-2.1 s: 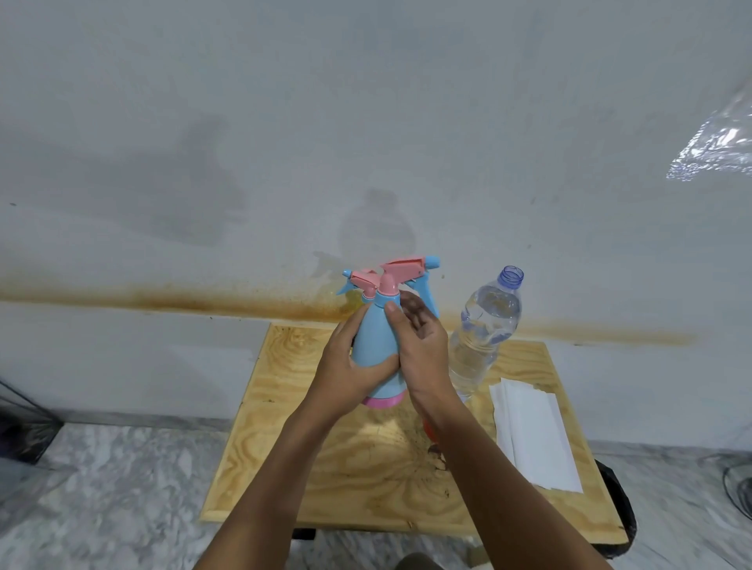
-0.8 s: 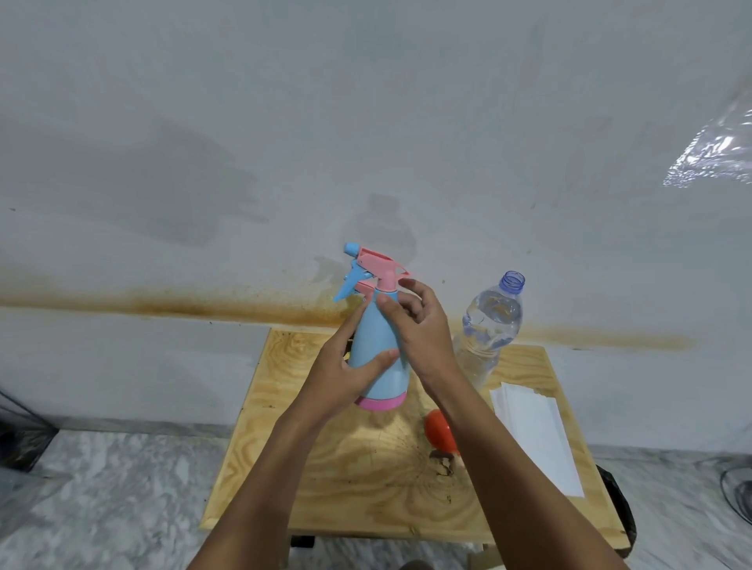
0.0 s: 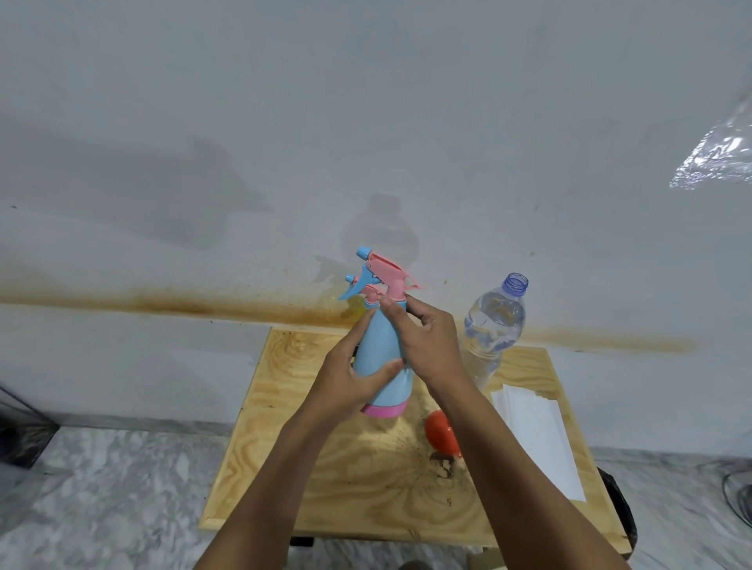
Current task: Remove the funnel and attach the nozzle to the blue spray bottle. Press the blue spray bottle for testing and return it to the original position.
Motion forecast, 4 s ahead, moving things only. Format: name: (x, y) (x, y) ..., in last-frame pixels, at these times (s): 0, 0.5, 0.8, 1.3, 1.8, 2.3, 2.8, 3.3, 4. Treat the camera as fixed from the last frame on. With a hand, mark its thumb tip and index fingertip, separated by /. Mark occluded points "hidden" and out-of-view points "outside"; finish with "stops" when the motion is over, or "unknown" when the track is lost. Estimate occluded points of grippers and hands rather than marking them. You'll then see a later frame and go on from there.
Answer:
blue spray bottle with pink base: (382, 358) (393, 365) (397, 371) (415, 434) (420, 447) (419, 444) (418, 440) (417, 441) (401, 420)
pink and blue spray nozzle: (385, 271) (395, 275) (409, 285) (384, 362) (373, 380) (368, 376) (366, 371) (366, 371) (392, 350)
left hand: (401, 359)/(379, 304) (406, 370)/(385, 327) (411, 380)/(395, 333) (341, 427)/(308, 410) (337, 442)/(301, 425) (338, 443)/(301, 425) (338, 442)/(301, 422) (337, 442)/(301, 422) (403, 440)/(390, 391)
right hand: (385, 296)/(377, 306) (388, 301)/(387, 301) (389, 295)/(383, 316) (373, 371)/(360, 367) (365, 389)/(354, 388) (362, 380)/(349, 380) (361, 375)/(353, 379) (362, 377)/(349, 376) (387, 374)/(372, 371)

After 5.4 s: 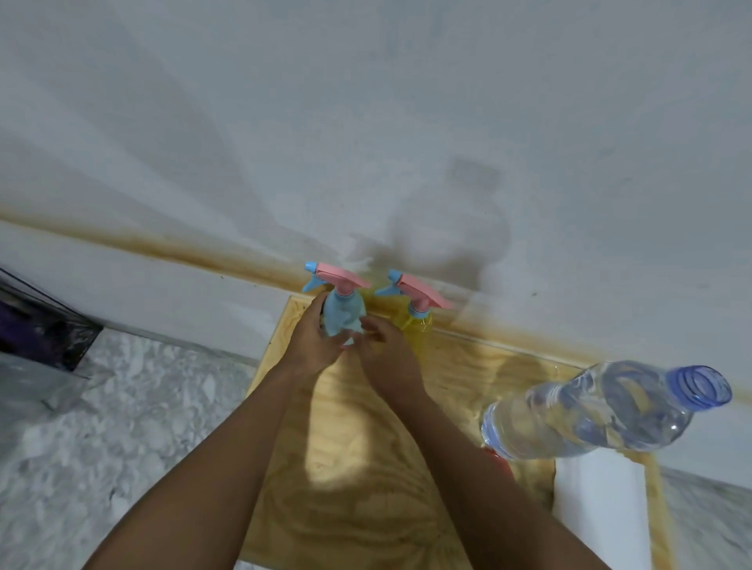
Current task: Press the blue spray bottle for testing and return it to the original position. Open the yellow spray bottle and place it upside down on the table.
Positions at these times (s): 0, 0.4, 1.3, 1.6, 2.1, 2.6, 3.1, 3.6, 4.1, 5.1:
yellow translucent spray bottle: (412, 334) (413, 336) (399, 380) (410, 427) (436, 464) (430, 469) (414, 445) (408, 463) (419, 480) (395, 455)
pink and blue spray nozzle: (417, 291) (417, 291) (435, 302) (456, 340) (490, 349) (509, 365) (478, 352) (460, 355) (484, 386) (581, 379)
left hand: (357, 336)/(345, 301) (357, 335)/(339, 296) (430, 401)/(398, 342) (445, 451)/(429, 404) (477, 490)/(471, 424) (474, 484)/(465, 427) (454, 468)/(425, 386) (452, 482)/(428, 426) (457, 495)/(443, 444) (417, 495)/(391, 426)
right hand: (355, 334)/(359, 319) (402, 326)/(445, 311) (412, 347)/(429, 334) (433, 369)/(438, 368) (469, 380)/(478, 358) (453, 392)/(467, 369) (433, 381)/(445, 359) (435, 391)/(465, 364) (458, 399)/(461, 381) (562, 402)/(546, 379)

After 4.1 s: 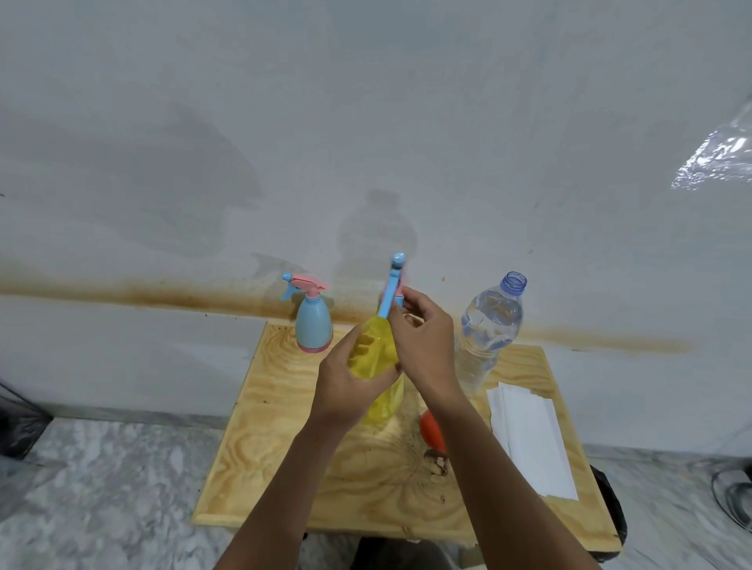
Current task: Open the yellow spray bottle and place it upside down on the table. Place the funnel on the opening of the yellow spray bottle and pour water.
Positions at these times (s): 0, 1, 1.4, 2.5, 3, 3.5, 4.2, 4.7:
yellow translucent spray bottle: (377, 369) (365, 401) (368, 413) (370, 412) (370, 413) (376, 415) (381, 428) (381, 428)
pink and blue spray nozzle: (396, 280) (454, 287) (407, 352) (398, 381) stops
red plastic funnel: (435, 430) (435, 430) (435, 430) (428, 409) (440, 425) (434, 412) (394, 383) (387, 371)
left hand: (400, 368)/(385, 329) (384, 419)/(359, 379) (388, 432)/(368, 390) (389, 433)/(364, 394) (390, 431)/(364, 394) (398, 431)/(367, 388) (374, 363)/(381, 357) (366, 354)/(367, 372)
right hand: (385, 293)/(387, 288) (446, 300)/(441, 298) (407, 362)/(416, 360) (415, 402)/(419, 395) (436, 424)/(452, 411) (451, 399)/(452, 394) (417, 344)/(403, 361) (413, 357)/(405, 359)

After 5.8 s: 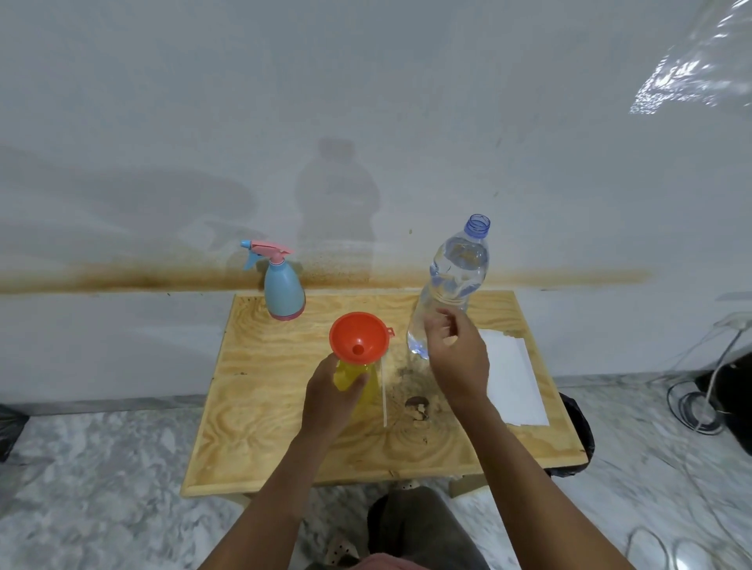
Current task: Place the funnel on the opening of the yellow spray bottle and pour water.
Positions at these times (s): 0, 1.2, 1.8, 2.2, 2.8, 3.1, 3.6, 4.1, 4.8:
yellow translucent spray bottle: (355, 380) (378, 368) (376, 369) (370, 372) stops
red plastic funnel: (360, 338) (360, 338) (360, 338) (366, 328) stops
large clear plastic water bottle: (450, 284) (454, 287) (469, 320) (471, 357) (485, 396) (483, 404) stops
left hand: (367, 371)/(347, 352) (383, 358)/(373, 339) (387, 366)/(347, 329) (352, 327)/(341, 315) (346, 326)/(338, 313) stops
right hand: (432, 317)/(436, 308) (439, 278)/(465, 250) (456, 293)/(463, 256) (446, 322)/(434, 282) (440, 348)/(422, 317) (435, 354)/(417, 326) (428, 358)/(419, 339) stops

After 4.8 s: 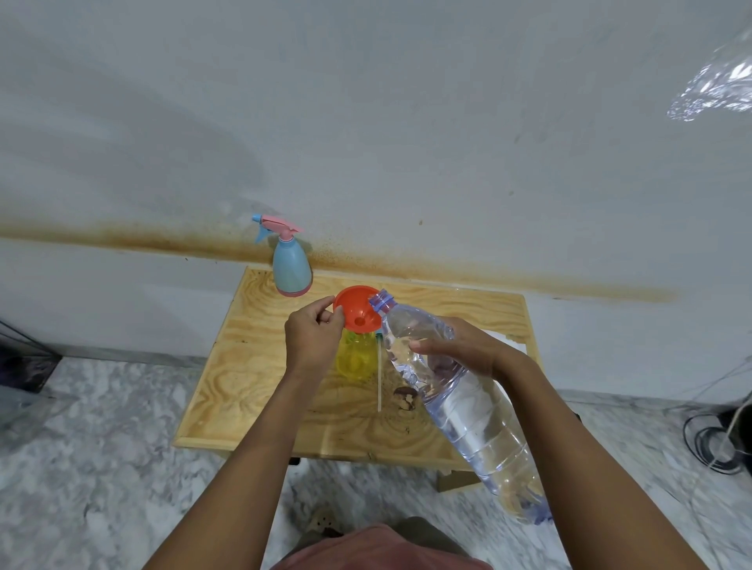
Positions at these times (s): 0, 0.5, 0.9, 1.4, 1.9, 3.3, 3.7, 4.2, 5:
large clear plastic water bottle: (459, 405) (462, 406) (462, 407) (463, 406) (461, 404) (448, 304) (448, 302) (450, 295) (450, 295)
left hand: (337, 304)/(332, 289) (336, 303)/(329, 288) (336, 304)/(330, 288) (337, 304)/(332, 288) (336, 304)/(329, 290) (339, 302)/(333, 290) (339, 304)/(333, 292) (337, 305)/(330, 290) (358, 339)/(343, 310)
right hand: (411, 347)/(405, 334) (413, 347)/(408, 334) (412, 345)/(402, 329) (412, 344)/(401, 329) (411, 343)/(401, 331) (438, 282)/(474, 255) (438, 279)/(479, 259) (426, 316)/(446, 327) (387, 303)/(388, 307)

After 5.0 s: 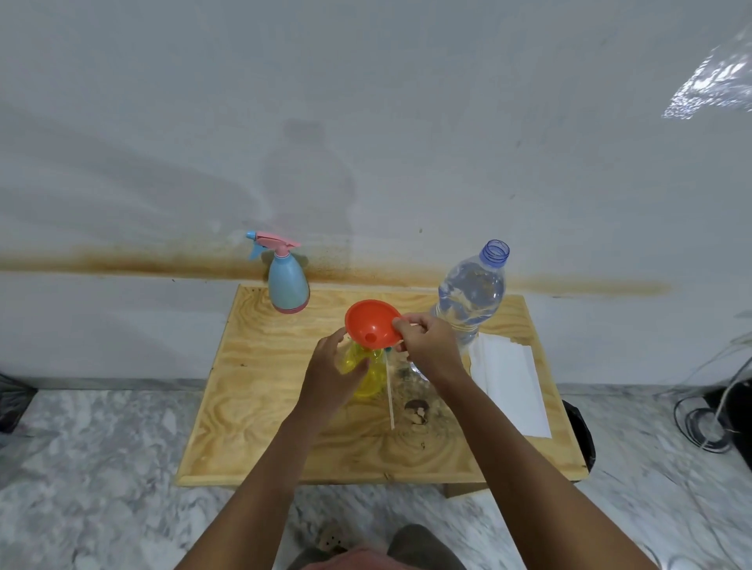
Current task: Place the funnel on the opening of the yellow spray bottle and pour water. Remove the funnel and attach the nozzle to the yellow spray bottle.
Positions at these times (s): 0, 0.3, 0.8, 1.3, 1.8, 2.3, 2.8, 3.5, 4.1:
yellow translucent spray bottle: (362, 370) (363, 367) (364, 364) (366, 364) (368, 362) (350, 357) (349, 358) (331, 352) (331, 344)
pink and blue spray nozzle: (387, 341) (387, 341) (387, 341) (387, 341) (387, 341) (381, 330) (375, 332) (395, 229) (402, 166)
red plastic funnel: (374, 323) (380, 322) (421, 363) (431, 395) (437, 393) stops
left hand: (368, 356)/(349, 326) (377, 355)/(360, 333) (375, 357)/(362, 334) (376, 361)/(362, 336) (389, 377)/(370, 339) (367, 373)/(354, 339) (371, 372)/(350, 338) (351, 369)/(328, 329) (353, 364)/(327, 310)
right hand: (397, 318)/(397, 321) (406, 321)/(401, 326) (441, 359)/(439, 359) (451, 398)/(449, 394) (445, 397)/(455, 381) (386, 352)/(386, 342) (373, 343)/(384, 347) (398, 259)/(394, 252) (402, 204)/(401, 190)

